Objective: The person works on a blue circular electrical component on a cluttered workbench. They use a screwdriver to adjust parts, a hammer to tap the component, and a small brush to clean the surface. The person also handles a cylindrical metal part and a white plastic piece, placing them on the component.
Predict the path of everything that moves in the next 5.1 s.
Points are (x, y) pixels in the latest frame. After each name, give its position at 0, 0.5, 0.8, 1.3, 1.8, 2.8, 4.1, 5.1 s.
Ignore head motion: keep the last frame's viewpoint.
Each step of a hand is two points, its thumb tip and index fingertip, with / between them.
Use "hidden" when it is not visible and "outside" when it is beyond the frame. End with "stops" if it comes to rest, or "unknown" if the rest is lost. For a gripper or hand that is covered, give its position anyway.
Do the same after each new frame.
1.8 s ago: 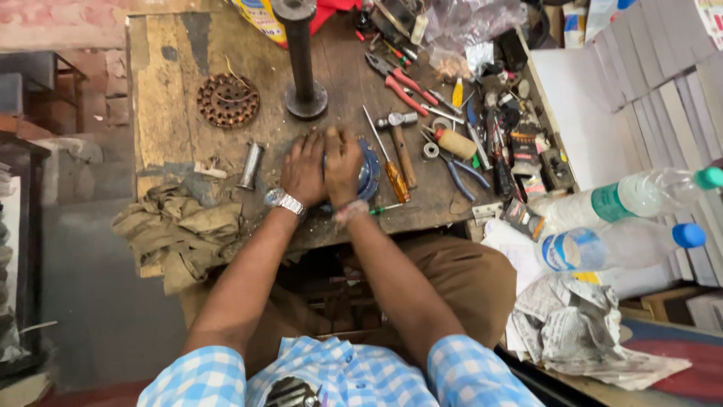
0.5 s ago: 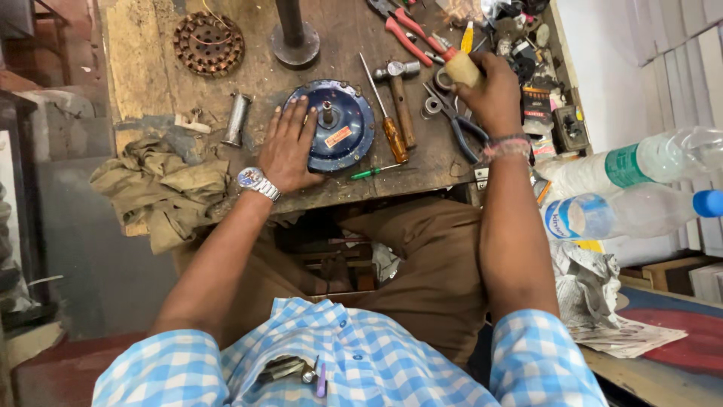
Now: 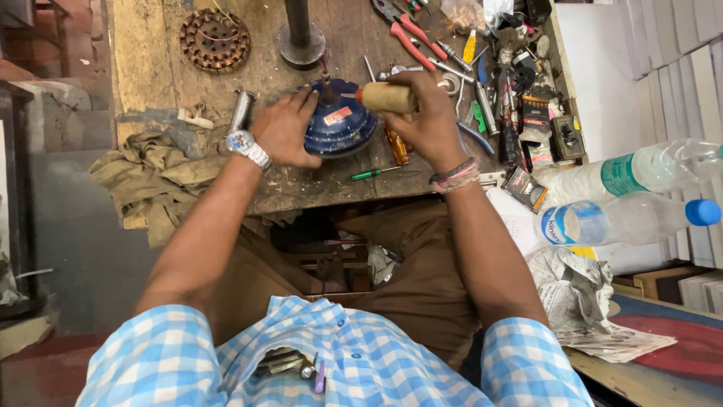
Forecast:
yellowish oil bottle with red cap: (386, 97) (366, 98) (364, 97) (370, 95) (415, 63) (482, 97) (468, 94) (468, 94)
left hand: (316, 162)/(312, 93) (312, 159)/(312, 87) (312, 160)/(312, 88) (313, 159)/(313, 87) (313, 162)/(313, 90) (335, 157)/(303, 100) stops
right hand: (381, 114)/(393, 80) (364, 114)/(369, 83) (363, 113)/(367, 84) (369, 110)/(373, 80) (414, 73)/(431, 54) (471, 100)/(494, 78) (325, 117)/(320, 104) (321, 120)/(316, 101)

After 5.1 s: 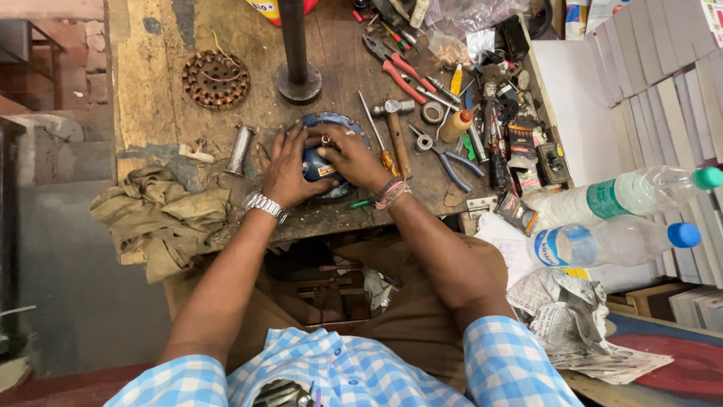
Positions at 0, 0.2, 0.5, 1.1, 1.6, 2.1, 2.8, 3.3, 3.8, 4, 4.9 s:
silver metal tube: (239, 150) (239, 150) (239, 150) (239, 150) (239, 150) (239, 150) (239, 150) (239, 150) (239, 150) (242, 145) (270, 112)
crumpled khaki rag: (162, 218) (162, 218) (162, 218) (162, 218) (162, 218) (162, 218) (162, 218) (155, 204) (151, 205) (155, 215) (155, 215)
left hand: (333, 187)/(305, 129) (333, 188)/(307, 129) (332, 188)/(310, 129) (333, 188)/(309, 127) (334, 190)/(310, 127) (334, 188)/(310, 126) (321, 185)/(295, 150) (206, 212)/(184, 222) (214, 198)/(196, 190) (245, 157)/(225, 140) (259, 104)/(252, 112)
right hand: (317, 151)/(312, 134) (320, 151)/(321, 137) (318, 153)/(319, 133) (320, 153)/(316, 136) (319, 156)/(323, 135) (320, 156)/(325, 132) (377, 156)/(386, 138) (417, 146)/(428, 132) (396, 148)/(399, 134) (390, 146)/(403, 126) (321, 139)/(320, 123)

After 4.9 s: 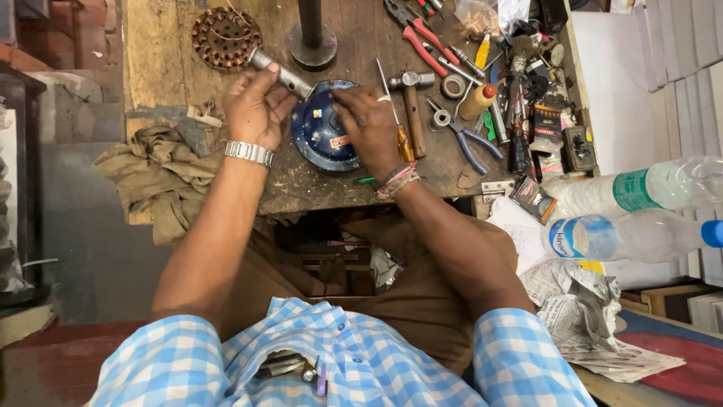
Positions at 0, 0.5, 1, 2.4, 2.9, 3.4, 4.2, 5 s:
silver metal tube: (281, 75) (316, 80) (345, 101) (350, 98) (349, 99) (349, 97) (226, 170) (228, 174)
wooden-handled ball-peen hammer: (412, 107) (412, 107) (413, 104) (383, 82) (377, 96) (416, 85) (401, 103) (401, 106)
left hand: (272, 67)/(263, 76) (319, 82)/(302, 63) (354, 116)/(348, 92) (355, 113)/(348, 95) (354, 115)/(345, 97) (354, 115)/(347, 95) (241, 175)/(234, 156) (353, 155)/(318, 96)
right hand: (334, 108)/(334, 91) (347, 111)/(353, 94) (418, 119)/(423, 108) (412, 118)/(414, 99) (415, 124)/(419, 117) (420, 100)/(430, 81) (385, 125)/(385, 107) (339, 122)/(350, 106)

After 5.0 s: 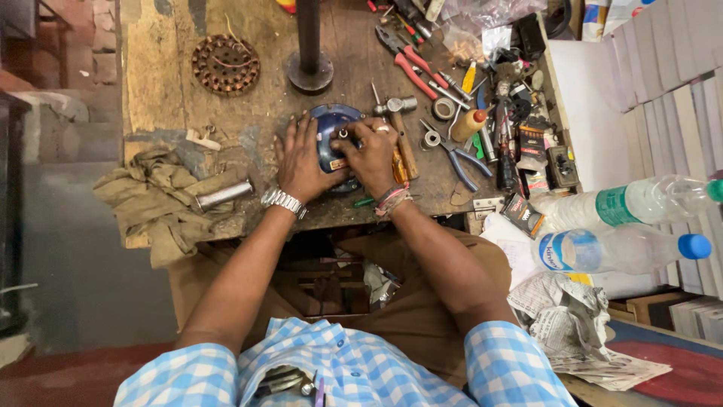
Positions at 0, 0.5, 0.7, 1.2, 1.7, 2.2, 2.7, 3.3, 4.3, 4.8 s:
silver metal tube: (224, 194) (224, 194) (224, 194) (224, 194) (224, 194) (227, 190) (263, 112) (270, 116) stops
off-white plastic clamp piece: (203, 140) (203, 140) (203, 140) (203, 140) (203, 140) (203, 140) (203, 140) (215, 136) (352, 127) (365, 123)
left hand: (347, 174)/(312, 118) (347, 175)/(312, 118) (347, 176)/(313, 117) (348, 177)/(315, 118) (307, 188)/(287, 147) (230, 195)/(230, 179) (245, 129)/(242, 115) (205, 143)/(200, 125) (195, 142)/(193, 128) (211, 150)/(206, 143)
right hand: (334, 143)/(345, 128) (337, 143)/(335, 129) (333, 148)/(350, 129) (333, 148)/(346, 129) (365, 140)/(386, 107) (382, 152)/(394, 130) (386, 151)/(396, 134) (380, 147)/(391, 135) (366, 136)/(372, 122) (375, 132)/(379, 119)

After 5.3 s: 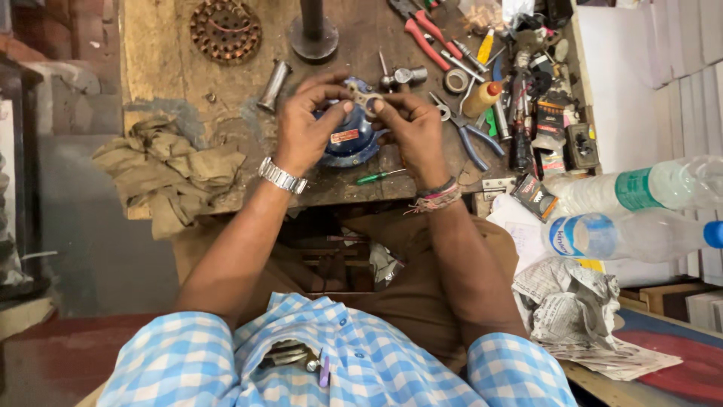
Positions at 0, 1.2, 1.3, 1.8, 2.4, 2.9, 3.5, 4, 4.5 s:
off-white plastic clamp piece: (364, 99) (399, 88) stops
left hand: (347, 105)/(348, 95) (332, 108)/(322, 93) (339, 115)/(328, 101) (339, 107)/(336, 98) (323, 122)/(318, 116) (335, 123)/(325, 115) (333, 128)/(326, 128) (336, 126)/(325, 107) (320, 152)/(317, 147)
right hand: (379, 105)/(375, 99) (397, 95)/(404, 81) (399, 94)/(406, 80) (397, 96)/(403, 82) stops

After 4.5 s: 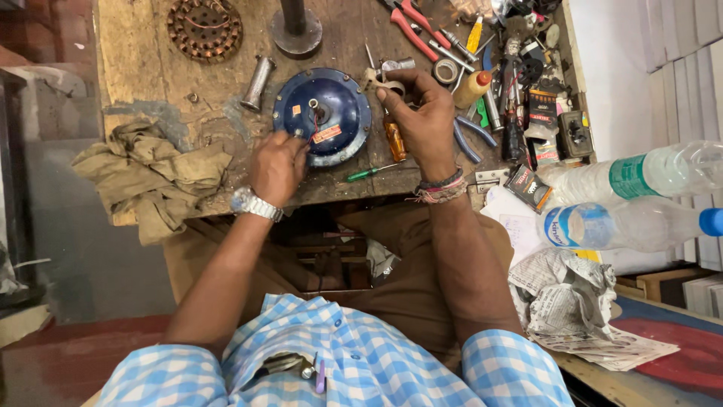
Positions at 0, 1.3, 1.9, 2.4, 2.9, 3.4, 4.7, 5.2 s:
off-white plastic clamp piece: (382, 83) (366, 104) (352, 118) (342, 112) (336, 110) (335, 109) stops
small green screwdriver: (369, 172) (369, 172) (369, 172) (369, 172) (369, 172) (369, 172) (365, 121) (362, 121)
left hand: (308, 148)/(305, 143) (329, 100)/(322, 94) (335, 107)/(314, 105) (333, 109)/(321, 100) (326, 124)/(321, 97) (332, 118)/(323, 97) stops
right hand: (381, 92)/(387, 75) (366, 112)/(372, 90) (354, 126)/(356, 107) (340, 118)/(349, 93) (335, 115)/(346, 95) (397, 138)/(400, 137) (378, 129)/(388, 125) (376, 132)/(386, 127)

